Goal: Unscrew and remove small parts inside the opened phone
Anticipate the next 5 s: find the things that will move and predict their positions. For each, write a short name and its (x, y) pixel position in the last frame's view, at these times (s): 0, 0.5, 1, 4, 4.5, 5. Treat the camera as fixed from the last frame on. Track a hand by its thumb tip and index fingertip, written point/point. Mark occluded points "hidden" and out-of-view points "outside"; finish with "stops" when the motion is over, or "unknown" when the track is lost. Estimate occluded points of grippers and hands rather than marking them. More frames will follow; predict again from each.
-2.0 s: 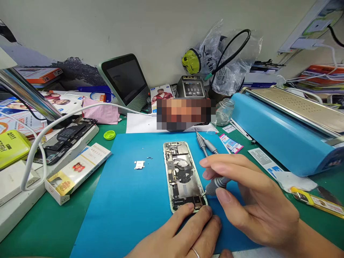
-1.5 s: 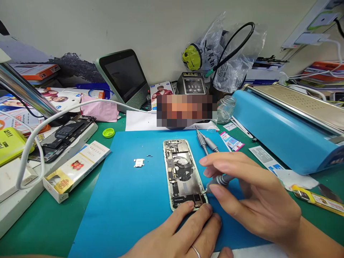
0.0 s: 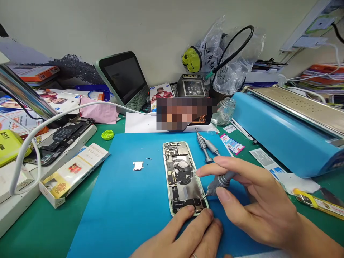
light gray precision screwdriver: (219, 182) (221, 181) (222, 181) (213, 215) (214, 210) (244, 156)
small black phone speaker module: (189, 205) (189, 205) (189, 205) (185, 207) (186, 206) (221, 148)
right hand: (221, 185)/(218, 155) (218, 183)/(217, 157) (219, 180)/(215, 156) (215, 203)/(187, 207) (216, 197)/(193, 206) (231, 149)/(222, 144)

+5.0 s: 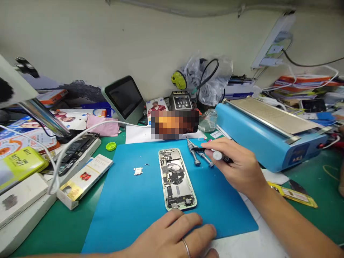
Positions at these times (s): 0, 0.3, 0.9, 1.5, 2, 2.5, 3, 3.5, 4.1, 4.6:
light gray precision screwdriver: (217, 156) (232, 155) (239, 174) (223, 167) (220, 166) (220, 168) (216, 167) (219, 170) (241, 181) (246, 178)
small black phone speaker module: (199, 150) (211, 143) (214, 169) (204, 169) stops
left hand: outside/(214, 250) outside/(218, 257) outside outside outside outside outside outside outside outside
right hand: (209, 151)/(201, 147) (223, 150)/(215, 150) (221, 166)/(217, 165) (208, 167)/(206, 157) (205, 166)/(202, 156) (204, 168)/(202, 159) (204, 166)/(203, 163) (214, 167)/(204, 165) (247, 170)/(239, 186) (226, 165)/(243, 186)

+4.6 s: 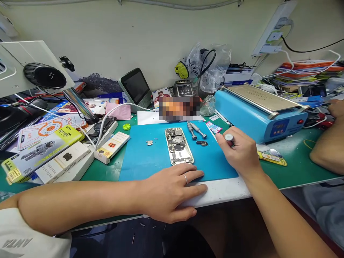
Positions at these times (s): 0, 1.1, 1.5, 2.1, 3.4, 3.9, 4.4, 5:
light gray precision screwdriver: (229, 138) (227, 138) (225, 138) (221, 139) (138, 161) (160, 158) stops
dark gray precision screwdriver: (191, 130) (191, 130) (191, 130) (191, 130) (191, 130) (191, 130) (190, 129) (196, 125)
left hand: (199, 214)/(207, 189) (198, 212)/(206, 188) (197, 216)/(209, 184) (198, 215)/(209, 186) (194, 221)/(212, 194) (196, 218)/(208, 191) (200, 214)/(210, 193) (197, 212)/(208, 192)
right hand: (217, 133)/(229, 146) (216, 133)/(224, 144) (216, 133)/(226, 146) (214, 136)/(208, 134) (136, 160)/(139, 159) (181, 124)/(174, 123) (194, 132)/(190, 136) (195, 125)/(192, 125)

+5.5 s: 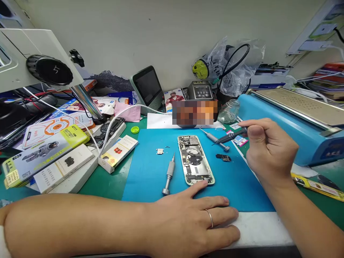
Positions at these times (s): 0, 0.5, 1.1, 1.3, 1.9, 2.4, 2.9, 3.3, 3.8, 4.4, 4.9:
light gray precision screwdriver: (170, 173) (170, 173) (170, 173) (170, 173) (171, 179) (171, 161) (234, 137) (216, 140) (216, 139) (212, 142) (210, 141)
dark gray precision screwdriver: (232, 135) (223, 135) (222, 135) (223, 136) hidden hidden (246, 146) (230, 146) (216, 140) (222, 145) (223, 147)
light gray precision screwdriver: (216, 140) (216, 140) (216, 140) (216, 140) (216, 140) (216, 140) (216, 140) (212, 143) (209, 138) (208, 141) (205, 140)
left hand: outside/(236, 232) (222, 248)/(237, 232) (227, 244)/(238, 230) (227, 247)/(238, 232) (224, 240)/(236, 232) (227, 241)/(232, 215) (229, 251)/(240, 232) (228, 248)/(239, 232) (227, 247)/(238, 231) (227, 251)/(238, 232) (228, 251)/(239, 232)
right hand: (250, 124)/(236, 126) (219, 136)/(215, 125) (218, 138)/(215, 125) (217, 139)/(214, 126) (185, 164)/(184, 174) (175, 177)/(173, 186) (250, 144)/(228, 139) (219, 146)/(217, 140) (208, 139)/(215, 144) (213, 151)/(205, 138) (210, 151)/(202, 142)

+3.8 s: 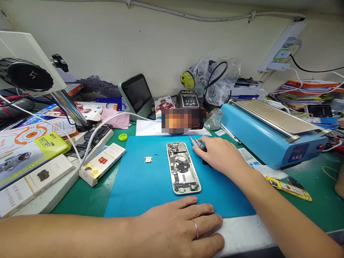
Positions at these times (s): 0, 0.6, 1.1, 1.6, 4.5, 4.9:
light gray precision screwdriver: (202, 145) (198, 147) (196, 147) stops
dark gray precision screwdriver: (202, 146) (208, 150) (208, 153) (211, 161) (234, 147) (234, 149)
right hand: (195, 145)/(202, 150) (199, 157)/(192, 144) (197, 157)/(190, 148) (198, 162)/(201, 160) (223, 149)/(225, 135) (224, 151)/(225, 149)

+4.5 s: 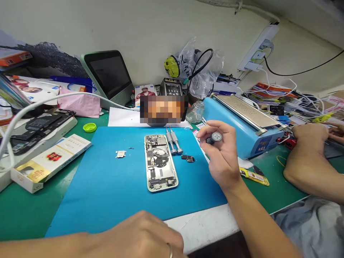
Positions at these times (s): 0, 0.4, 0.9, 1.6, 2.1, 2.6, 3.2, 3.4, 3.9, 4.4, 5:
dark gray precision screwdriver: (214, 138) (213, 140) (219, 152) (211, 136) (207, 134) (177, 159) (169, 161) (168, 162) (165, 166) (163, 164) (161, 166)
right hand: (203, 140)/(205, 124) (203, 141)/(205, 139) (208, 146)/(209, 154) (201, 137)/(207, 126) (199, 134)/(210, 113) (172, 164)/(182, 138) (169, 168)/(170, 144) (169, 169)/(169, 146) (165, 170)/(162, 154) (164, 166)/(159, 149) (169, 166)/(160, 149)

